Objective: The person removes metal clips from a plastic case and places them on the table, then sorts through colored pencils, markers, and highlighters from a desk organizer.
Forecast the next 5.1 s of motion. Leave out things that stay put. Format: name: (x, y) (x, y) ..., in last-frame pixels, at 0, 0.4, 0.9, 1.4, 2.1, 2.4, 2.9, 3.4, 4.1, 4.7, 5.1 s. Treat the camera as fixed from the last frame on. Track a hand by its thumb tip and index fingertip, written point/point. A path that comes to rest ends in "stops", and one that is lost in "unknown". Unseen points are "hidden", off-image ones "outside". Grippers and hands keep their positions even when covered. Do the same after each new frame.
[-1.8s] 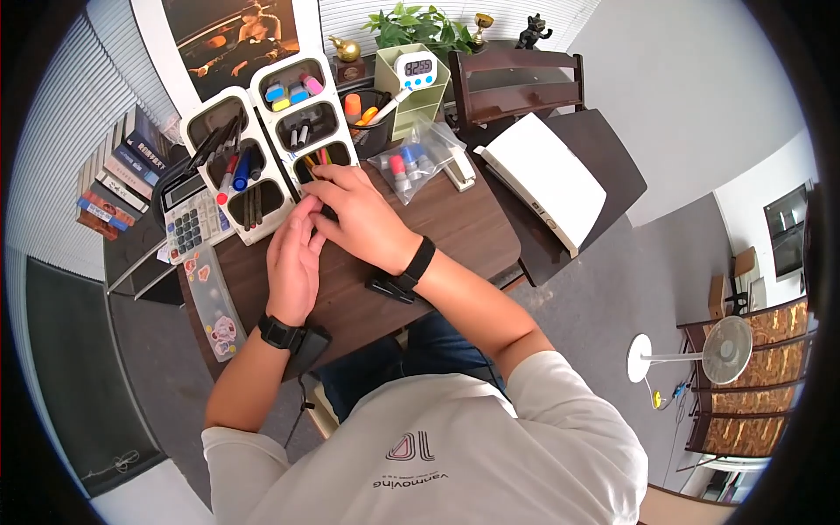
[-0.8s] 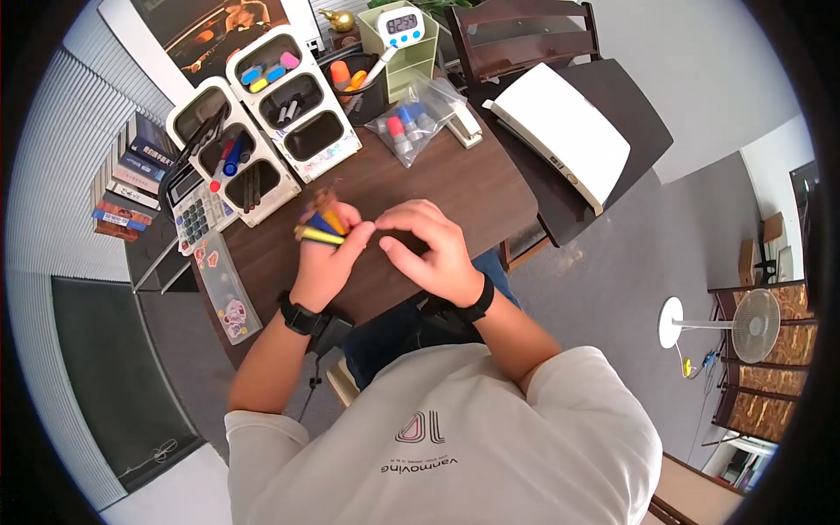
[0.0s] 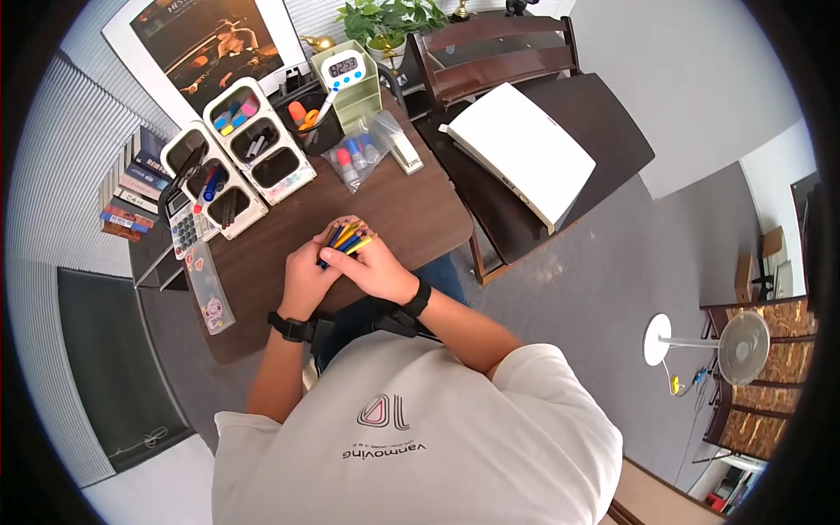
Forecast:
bunch of colored pencils: (345, 241) (326, 245) (270, 231) (280, 250) (280, 255) (279, 257) (275, 255) (280, 257) (284, 257) (278, 259) (274, 258)
brown colored pencil: hidden hidden hidden (287, 238) (273, 183) (269, 177) (268, 186) stops
red colored pencil: hidden hidden hidden (289, 246) (285, 247) (284, 248) (287, 247) (301, 193) (274, 181) stops
left hand: (346, 256)/(331, 243) (332, 248)/(325, 234) (289, 237)/(290, 226) (289, 250)/(298, 237) (285, 251)/(293, 236) (282, 252)/(293, 241) (282, 252)/(294, 244) (280, 249)/(295, 235) (281, 253)/(297, 233) (279, 252)/(295, 239) (272, 253)/(284, 240)
right hand: (325, 254)/(323, 244) (319, 265)/(311, 227) (306, 263)/(300, 226) (310, 278)/(301, 253) (283, 214)/(281, 204) (268, 210)/(270, 196) (297, 276)/(299, 258) (310, 219)/(303, 202) (286, 207)/(271, 186) (312, 268)/(313, 257) (317, 261)/(312, 251)

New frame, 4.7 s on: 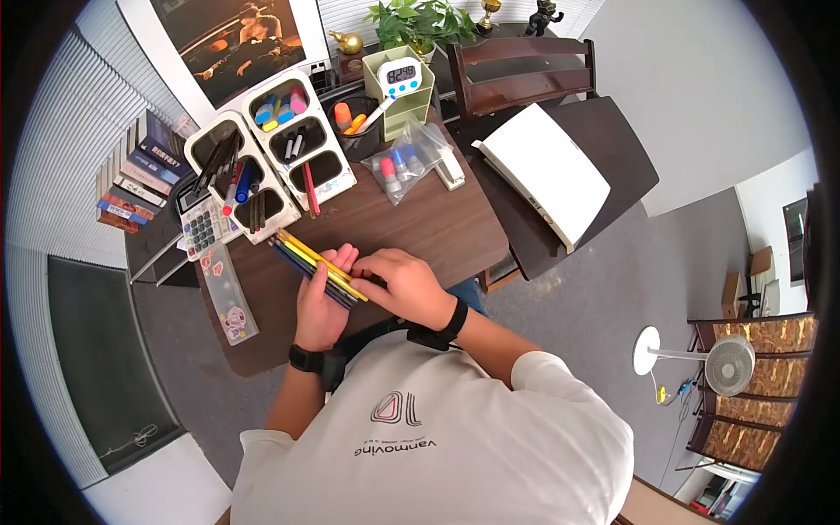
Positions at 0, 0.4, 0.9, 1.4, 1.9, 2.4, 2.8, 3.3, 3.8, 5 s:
golden yellow colored pencil: (319, 259) (333, 265) (345, 179) (318, 183) stops
olive green colored pencil: hidden (319, 265) (332, 261) (336, 261) (329, 269) (327, 257) (335, 247) (373, 195) (318, 185) (318, 186)
left hand: (318, 262)/(334, 249) (310, 263)/(323, 250) (330, 255)/(344, 247) (332, 255)/(346, 248) (322, 267)/(341, 261) (322, 257)/(337, 255) (318, 259)/(335, 251) (327, 257)/(344, 253) (324, 255)/(345, 252) (304, 261)/(319, 241)
right hand: (359, 282)/(360, 271) (370, 276)/(366, 267) (363, 204)/(361, 184) (336, 216)/(320, 189) (351, 260)/(352, 255) (354, 304)/(367, 295) (376, 280)/(377, 275) (407, 220)/(412, 208) (332, 215)/(324, 194) (373, 274)/(366, 264)

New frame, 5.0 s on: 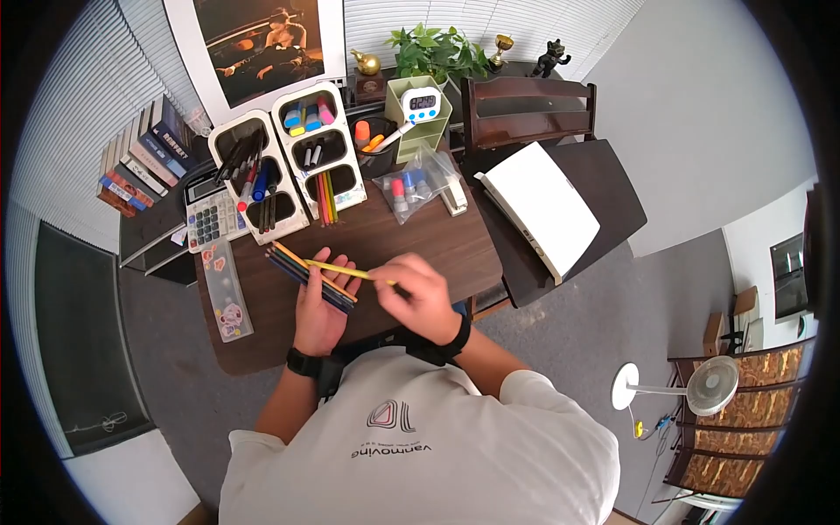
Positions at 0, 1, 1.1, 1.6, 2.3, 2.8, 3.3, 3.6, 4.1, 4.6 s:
bunch of colored pencils: (311, 277) (324, 268) stops
yellow colored pencil: (346, 272) (338, 195) stops
light orange colored pencil: (314, 270) (330, 267) (322, 258) (342, 260) (342, 193) stops
navy colored pencil: hidden hidden hidden hidden hidden (323, 266) (369, 212) (347, 194) stops
left hand: (311, 266)/(326, 249) (319, 270)/(328, 251) stops
right hand: (380, 284)/(376, 273) (359, 273)/(361, 260) (356, 289)/(361, 276) (389, 274)/(390, 264) (357, 226)/(352, 208) (359, 288)/(364, 276) (397, 239)/(397, 229) (358, 213)/(355, 195) (356, 299)/(363, 290) (361, 292)/(366, 285)

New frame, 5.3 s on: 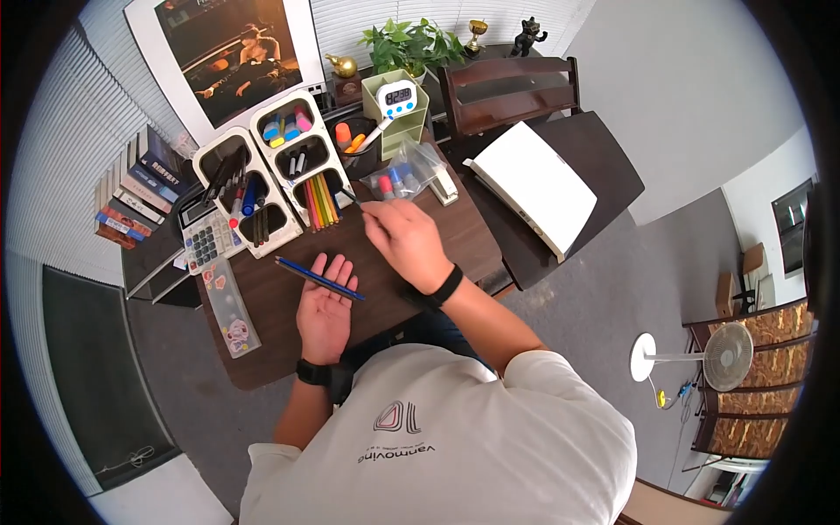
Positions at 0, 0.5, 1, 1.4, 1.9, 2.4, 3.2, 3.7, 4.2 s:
bunch of colored pencils: (319, 280) (314, 274) (315, 248) (316, 227) (318, 200) (318, 200) (338, 233) (353, 254) (318, 280)
red colored pencil: (312, 205) (312, 205) (312, 205) (312, 205) (312, 205) hidden hidden hidden (305, 290)
blue colored pencil: (320, 277) (315, 274) (341, 249) (325, 229) (307, 206) (307, 206) hidden hidden hidden
left hand: (321, 283)/(323, 254) (320, 282)/(321, 263) (314, 281)/(320, 262) (313, 282)/(323, 270) (309, 281)/(331, 278) (291, 233)/(336, 229) (357, 254)/(366, 266) (354, 284)/(348, 257) (334, 273)/(342, 265)
right hand: (370, 219)/(369, 207) (357, 277)/(358, 258) (381, 257)/(378, 248) (318, 217)/(313, 202) (351, 317)/(338, 298) (332, 237)/(328, 218) (387, 257)/(382, 243) (342, 264)/(345, 248) (341, 303)/(339, 281)

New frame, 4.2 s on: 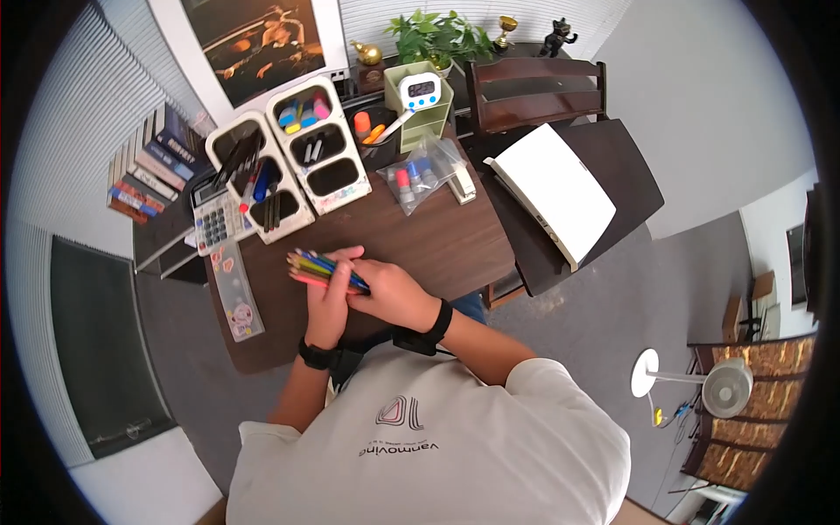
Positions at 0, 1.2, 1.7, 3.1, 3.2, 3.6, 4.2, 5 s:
red colored pencil: (312, 280) (323, 280) (322, 281) (325, 281) (324, 281) (325, 282) (324, 282) (331, 277)
olive green colored pencil: hidden (324, 259) (315, 255) (330, 193) stops
blue colored pencil: hidden (331, 265) (325, 263) (332, 262) (330, 262) (330, 268) (334, 262) (349, 255)
dark brown colored pencil: hidden hidden hidden hidden (332, 258) (339, 261) (338, 197) (336, 195)
left hand: (343, 265)/(351, 257) (312, 258)/(325, 241) (317, 261)/(321, 244) (317, 261)/(324, 240) (318, 262)/(323, 241) (324, 262)/(326, 247) (318, 262)/(328, 240) (329, 256)/(333, 239)
right hand: (348, 296)/(347, 273) (329, 219)/(325, 202) (354, 269)/(361, 257) (342, 219)/(337, 202) (352, 227)/(347, 211) (372, 273)/(375, 266) (350, 217)/(346, 196) (381, 271)/(384, 260)

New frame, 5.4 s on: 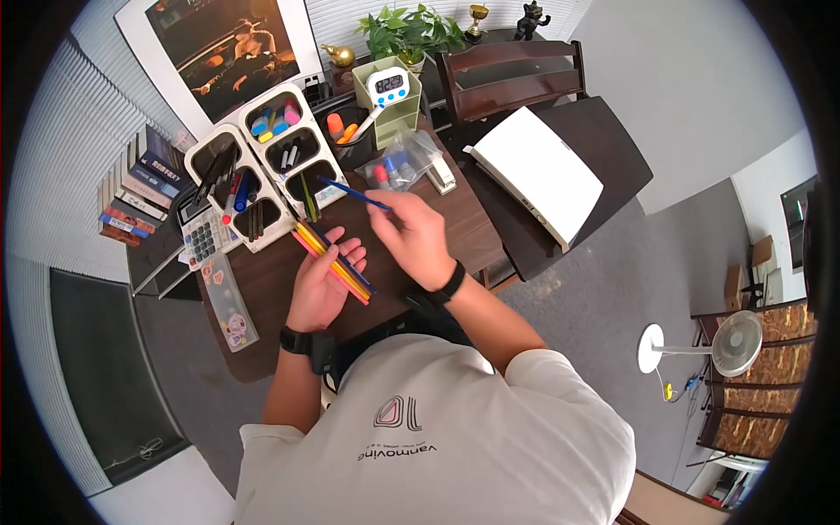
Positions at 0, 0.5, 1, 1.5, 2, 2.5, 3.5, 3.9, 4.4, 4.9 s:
bunch of colored pencils: (332, 261) (327, 264) (317, 276) (322, 274) (307, 251) (305, 250) (322, 278) (323, 274) (321, 265) (317, 277)
brown colored pencil: hidden hidden hidden hidden hidden hidden (347, 196) (318, 188) stops
red colored pencil: (329, 268) (323, 271) (315, 282) (322, 282) (307, 259) (305, 257) (323, 283) (322, 282) (319, 273) (318, 283)
light orange colored pencil: hidden hidden hidden hidden hidden hidden (326, 269) (326, 267) (324, 260) (352, 207)
navy colored pencil: (339, 256) (335, 263) (325, 272) (333, 253) (323, 186) (321, 195) stops
blue colored pencil: (354, 193) (318, 198) stops
left hand: (330, 247)/(339, 228) (324, 248)/(336, 234) (308, 261)/(322, 247) (310, 258)/(320, 239) (296, 234)/(302, 214) (295, 230)/(308, 211) (318, 283)/(317, 254) (319, 283)/(316, 255) (319, 274)/(314, 250) (313, 271)/(313, 249)
right hand: (376, 210)/(376, 192) (340, 210)/(326, 195) (345, 260)/(349, 254) (372, 268)/(370, 253) (348, 203)/(344, 188) (335, 211)/(324, 193) (355, 211)/(351, 192) (336, 216)/(324, 197) (356, 286)/(362, 280) (377, 229)/(373, 214)

